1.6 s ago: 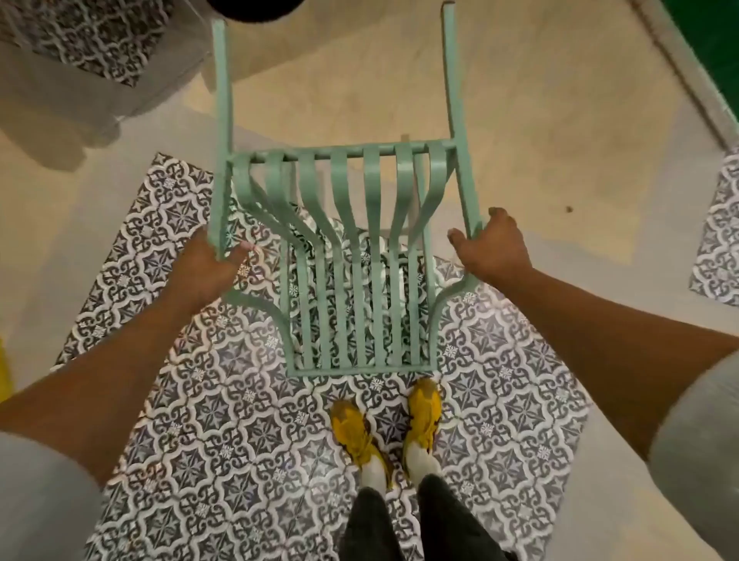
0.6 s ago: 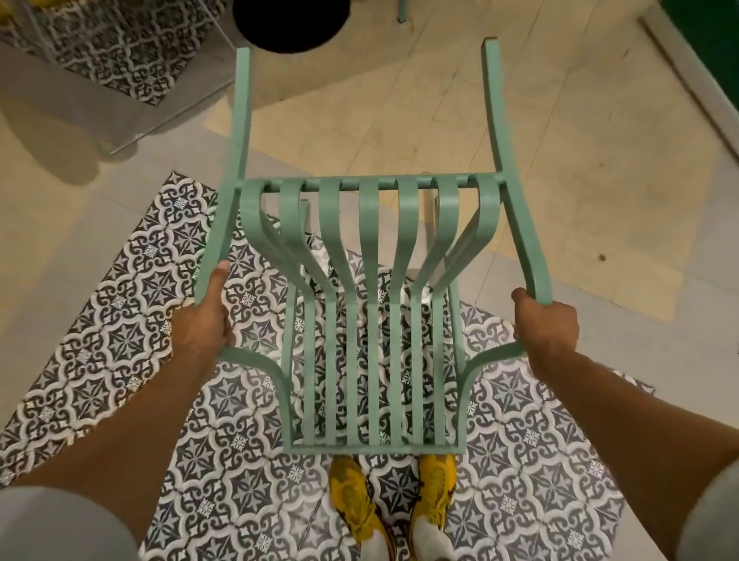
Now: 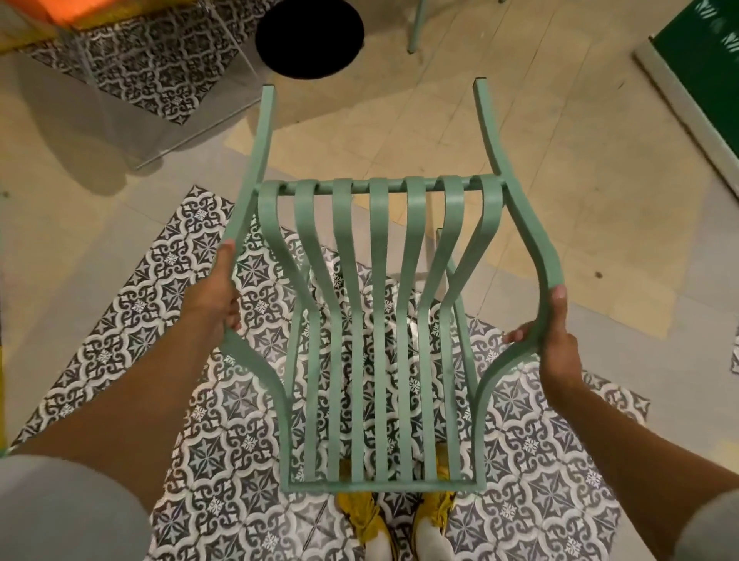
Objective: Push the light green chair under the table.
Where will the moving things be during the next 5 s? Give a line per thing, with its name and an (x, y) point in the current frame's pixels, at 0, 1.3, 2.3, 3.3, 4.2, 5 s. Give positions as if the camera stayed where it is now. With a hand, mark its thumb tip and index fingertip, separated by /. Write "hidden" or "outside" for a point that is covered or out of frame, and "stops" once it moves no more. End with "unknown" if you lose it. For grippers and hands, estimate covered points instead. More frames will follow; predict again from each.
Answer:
light green slatted chair: (379, 310) (382, 343) (382, 371) (386, 391) (406, 503) (414, 455)
left hand: (229, 238)/(234, 289) (150, 203)/(182, 223) (239, 386)/(234, 400) (251, 389)/(225, 432) outside outside
right hand: (566, 290)/(514, 339) (513, 327)/(516, 350) (523, 309)/(528, 324) (535, 350)/(556, 382) (501, 524)/(522, 523) outside

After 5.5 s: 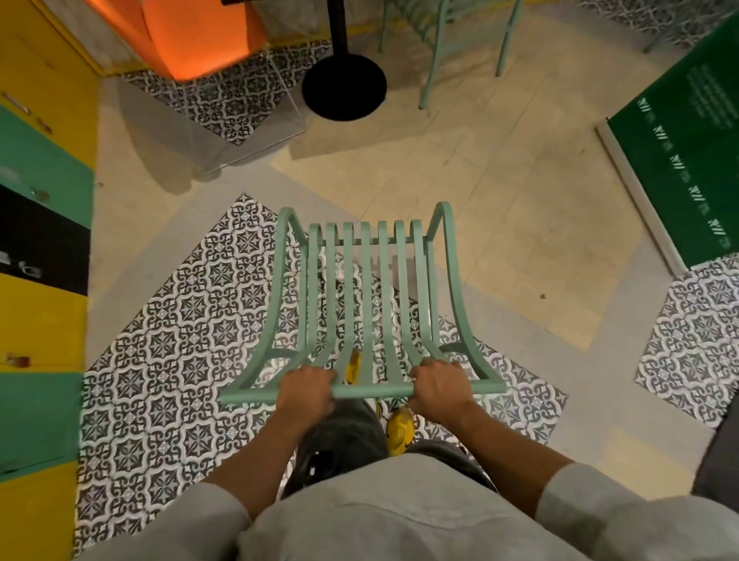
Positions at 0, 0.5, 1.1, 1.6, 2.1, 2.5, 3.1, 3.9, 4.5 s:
light green slatted chair: (367, 318) (368, 263) (375, 218) (386, 176) (372, 142) (360, 115) (361, 90) (364, 73) (397, 67)
left hand: (328, 395)/(331, 378) (343, 317)/(338, 307) (353, 245)/(341, 241) (371, 183)/(361, 185) (360, 140)/(353, 139) (342, 102)/(333, 106) (349, 73)/(338, 78) (373, 34)/(351, 49) outside
right hand: (411, 393)/(418, 380) (408, 309)/(424, 303) (418, 236)/(424, 235) (431, 181)/(440, 177) (410, 129)/(426, 130) (394, 90)/(408, 89) (400, 54)/(408, 50) (392, 30)/(406, 30) outside/(499, 5)

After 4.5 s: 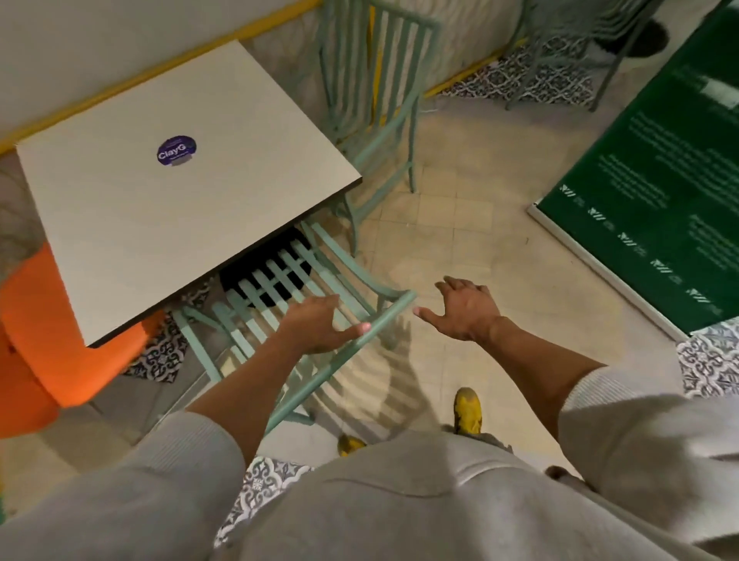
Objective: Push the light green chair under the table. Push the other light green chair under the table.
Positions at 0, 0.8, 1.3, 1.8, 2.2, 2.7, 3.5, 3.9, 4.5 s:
light green slatted chair: (364, 121) (364, 121) (364, 121) (364, 121) (364, 121) (364, 121) (343, 117) (346, 129) (354, 137)
left hand: (373, 327)/(336, 295) (585, 238)/(531, 220) (575, 161)/(531, 162) (505, 126)/(463, 150) (478, 109)/(450, 147) (414, 63)/(397, 98) outside/(400, 28) (410, 15)/(406, 25) (417, 32)/(413, 39)
right hand: (414, 306)/(439, 281) (637, 246)/(653, 237) (621, 160)/(633, 157) (533, 98)/(515, 91) (482, 73)/(451, 70) (417, 32)/(393, 34) outside outside/(361, 1) (382, 4)/(375, 13)

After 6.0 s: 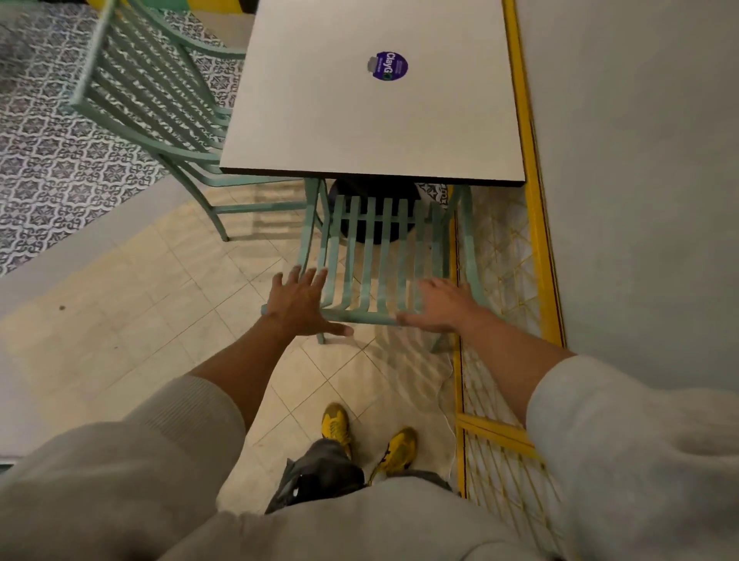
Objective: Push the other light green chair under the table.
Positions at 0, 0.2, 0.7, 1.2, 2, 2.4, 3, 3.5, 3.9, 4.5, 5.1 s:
light green slatted chair: (185, 121) (185, 121) (185, 121) (185, 121) (185, 121) (185, 121) (215, 115) (217, 114) (226, 122) (240, 130) (241, 146)
light green slatted chair: (385, 260) (327, 265) stops
left hand: (352, 329)/(324, 264) (315, 327)/(279, 268) (125, 295)/(90, 255) (17, 196)/(26, 167) (25, 52)/(42, 20) (56, 17)/outside (110, 23)/(131, 29) (118, 11)/(135, 17) (129, 3)/(138, 16) outside/(150, 13) (132, 9)/(141, 22)
right hand: (390, 314)/(418, 276) (352, 295)/(376, 259) (170, 276)/(204, 240) (68, 182)/(111, 156) (49, 67)/(104, 78) (63, 62)/(106, 76) (106, 68)/(119, 77) (91, 53)/(96, 58) (94, 67)/(109, 75) (105, 65)/(117, 71) (102, 78)/(115, 83)

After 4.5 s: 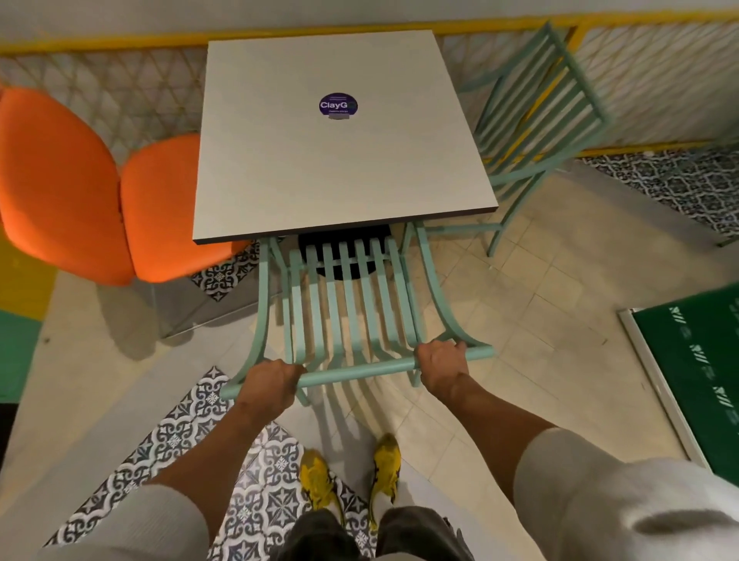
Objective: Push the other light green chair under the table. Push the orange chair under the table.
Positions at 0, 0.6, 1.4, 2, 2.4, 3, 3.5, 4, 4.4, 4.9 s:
light green slatted chair: (352, 318) (357, 327) (357, 314) (355, 311) (352, 314) (211, 264) stops
orange padded chair: (115, 202) (115, 202) (115, 202) (115, 202) (115, 202) (115, 202) (115, 202) (115, 202) (115, 202) (95, 174)
left hand: (292, 376)/(304, 361) (301, 392)/(312, 383) (306, 367)/(317, 350) (312, 376)/(314, 358) (325, 380)/(301, 328) (66, 377)/(26, 332) outside outside outside outside
right hand: (430, 363)/(426, 353) (440, 373)/(432, 366) (434, 355)/(431, 349) (414, 362)/(419, 347) (352, 364)/(378, 332) (123, 336)/(173, 287) outside outside outside outside

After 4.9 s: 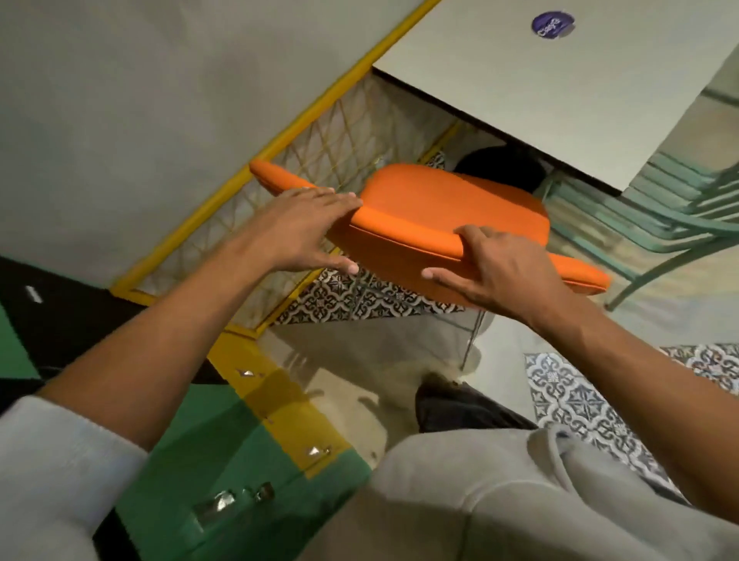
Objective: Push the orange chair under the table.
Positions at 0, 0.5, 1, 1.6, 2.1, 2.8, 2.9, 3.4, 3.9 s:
orange padded chair: (433, 231) (425, 242) (394, 224) (367, 194) (375, 170) (361, 152) (359, 152) (341, 142) (354, 150)
left hand: (363, 275)/(361, 197) (310, 225)/(329, 192) (271, 190)/(296, 158) (248, 164)/(267, 143) (271, 141)/(282, 119) (276, 128)/(293, 106) (276, 130)/(293, 107) (277, 135)/(308, 88) (325, 157)/(328, 102)
right hand: (426, 270)/(462, 238) (388, 242)/(432, 238) (332, 216)/(379, 211) (296, 198)/(349, 199) (324, 176)/(374, 180) (327, 159)/(374, 166) (328, 160)/(375, 168) (315, 154)/(374, 145) (330, 161)/(380, 130)

